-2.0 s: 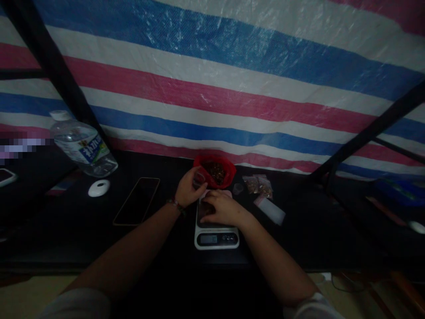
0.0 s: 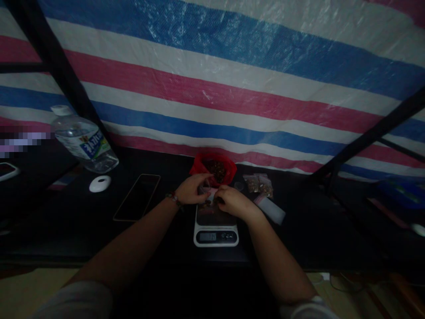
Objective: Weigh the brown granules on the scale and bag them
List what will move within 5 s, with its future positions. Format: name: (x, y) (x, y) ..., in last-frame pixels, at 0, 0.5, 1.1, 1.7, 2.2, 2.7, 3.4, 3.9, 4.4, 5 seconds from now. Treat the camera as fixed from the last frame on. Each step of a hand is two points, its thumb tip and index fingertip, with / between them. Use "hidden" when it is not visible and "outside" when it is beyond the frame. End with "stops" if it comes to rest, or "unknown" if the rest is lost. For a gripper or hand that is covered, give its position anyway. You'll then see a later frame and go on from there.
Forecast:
small clear zip bag: (205, 186) (204, 186) (203, 189) (202, 184) (198, 180) (201, 185) (198, 176) (199, 176) (201, 180) (209, 191)
left hand: (209, 193)/(213, 177) (207, 193)/(213, 177) (208, 195)/(213, 181) (207, 189)/(210, 177) (205, 183)/(205, 168) (208, 190)/(210, 172) (204, 177)/(202, 166) (204, 178)/(204, 168) (207, 183)/(208, 172) (215, 196)/(217, 187)
right hand: (219, 202)/(214, 202) (221, 199)/(217, 199) (209, 188)/(204, 188) (208, 178)/(202, 178) (249, 212)/(246, 208) (209, 182)/(206, 182) (205, 206)/(202, 206) (212, 212)/(208, 209) (214, 201)/(210, 201) (212, 191)/(207, 190)

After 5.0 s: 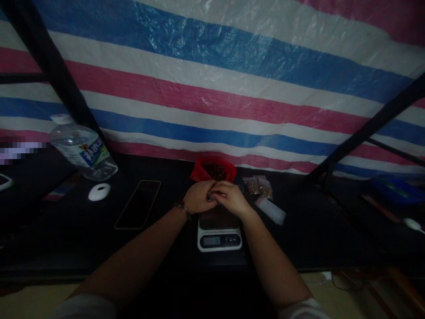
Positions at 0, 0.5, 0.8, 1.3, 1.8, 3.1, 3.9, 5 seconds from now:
small clear zip bag: (211, 195) (204, 183) (202, 182) (189, 176) (200, 181) (198, 179) (217, 190) (220, 196)
left hand: (217, 199)/(219, 191) (211, 186)/(210, 177) (209, 184)/(207, 175) (196, 174)/(192, 165) (206, 187)/(203, 171) (205, 184)/(201, 168) (220, 200)/(220, 191) (215, 189)/(214, 191)
right hand: (214, 194)/(210, 194) (226, 182)/(222, 181) (244, 207)/(239, 204) (256, 272)/(252, 270) (208, 188)/(208, 187) (197, 182)/(197, 180) (225, 188)/(223, 186) (225, 187)/(224, 188)

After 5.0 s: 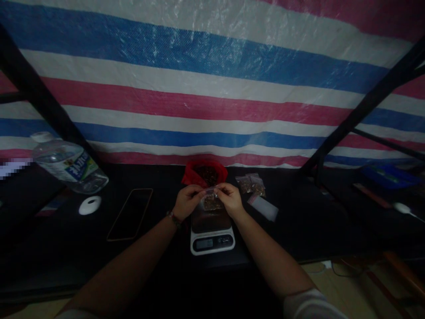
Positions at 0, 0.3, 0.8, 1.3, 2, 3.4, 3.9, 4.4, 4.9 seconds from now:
small clear zip bag: (211, 199) (209, 204) (208, 206) (207, 204) (209, 202) (215, 186) (242, 175) (244, 183) (244, 183)
left hand: (205, 193)/(204, 195) (208, 195)/(206, 196) (207, 197)/(206, 198) (207, 196)/(206, 197) (207, 196)/(207, 196) (203, 193)/(208, 189) (203, 176)/(207, 174) (214, 179)/(208, 174) (212, 176)/(206, 172)
right hand: (214, 190)/(214, 191) (211, 193)/(211, 193) (209, 196)/(211, 200) (209, 195)/(210, 197) (212, 193)/(212, 196) (223, 186)/(223, 181) (243, 172)/(240, 167) (227, 192)/(224, 184) (228, 192)/(225, 184)

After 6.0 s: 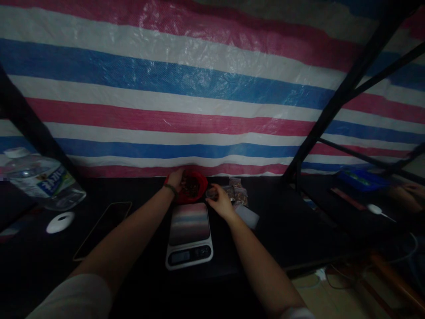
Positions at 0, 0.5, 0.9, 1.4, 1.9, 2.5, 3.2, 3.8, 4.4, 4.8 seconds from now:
small clear measuring cup: (212, 194) (182, 195) (181, 202) stops
left hand: (184, 169)/(187, 175) (166, 185)/(166, 186) (168, 187)/(171, 189) (172, 185)/(174, 191) (172, 186)/(174, 191) (172, 186)/(174, 192) (171, 185)/(174, 187) (176, 186)/(180, 190) (176, 188)/(180, 190) (175, 192)/(179, 191)
right hand: (208, 199)/(210, 186) (178, 200)/(181, 189) (179, 209)/(176, 200) (176, 211)/(180, 201) (178, 211)/(178, 200) (178, 210)/(179, 199) stops

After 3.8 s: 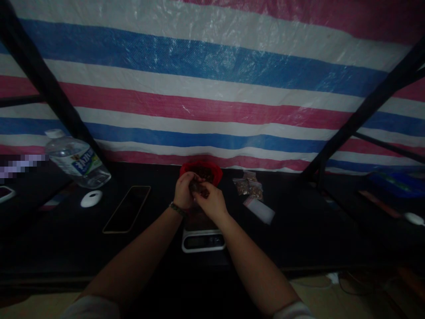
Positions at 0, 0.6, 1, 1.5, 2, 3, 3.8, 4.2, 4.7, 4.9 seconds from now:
small clear measuring cup: (201, 190) (200, 191) (199, 190) (199, 191) (199, 190) (207, 178) (216, 190) (213, 198) stops
left hand: (193, 174)/(197, 178) (193, 176)/(197, 178) (192, 180)/(196, 179) (192, 171)/(200, 180) (190, 172)/(201, 179) (184, 169)/(188, 166) (202, 183)/(202, 179) (200, 181)/(200, 179) (201, 180)/(202, 178) (204, 181)/(205, 178)
right hand: (194, 193)/(196, 186) (194, 195)/(196, 184) (194, 195)/(196, 184) (195, 196)/(196, 186) (193, 196)/(196, 185) (205, 184)/(207, 175) (214, 195)/(212, 185) (211, 203)/(210, 191) (223, 184)/(219, 186) (225, 183)/(221, 185)

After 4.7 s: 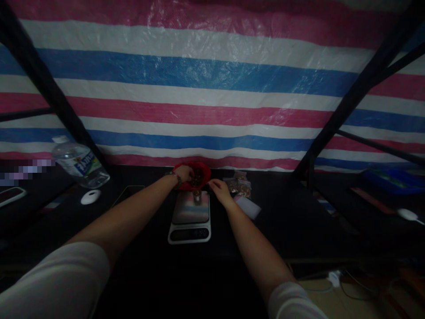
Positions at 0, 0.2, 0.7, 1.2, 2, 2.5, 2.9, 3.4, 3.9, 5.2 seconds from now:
left hand: (191, 179)/(193, 178) (193, 180)/(196, 178) (198, 194)/(202, 195) (197, 195)/(202, 193) (196, 197)/(201, 192) (197, 202)/(202, 190) (196, 200)/(200, 192) (190, 205)/(199, 190) (191, 200)/(195, 197) (184, 174)/(188, 172)
right hand: (209, 182)/(207, 185) (212, 181)/(209, 183) (214, 180)/(211, 182) (214, 180)/(211, 182) (214, 181)/(211, 182) (214, 190)/(212, 192) (218, 218)/(214, 214) (200, 178)/(198, 177) (198, 194)/(195, 193) (204, 195)/(200, 194)

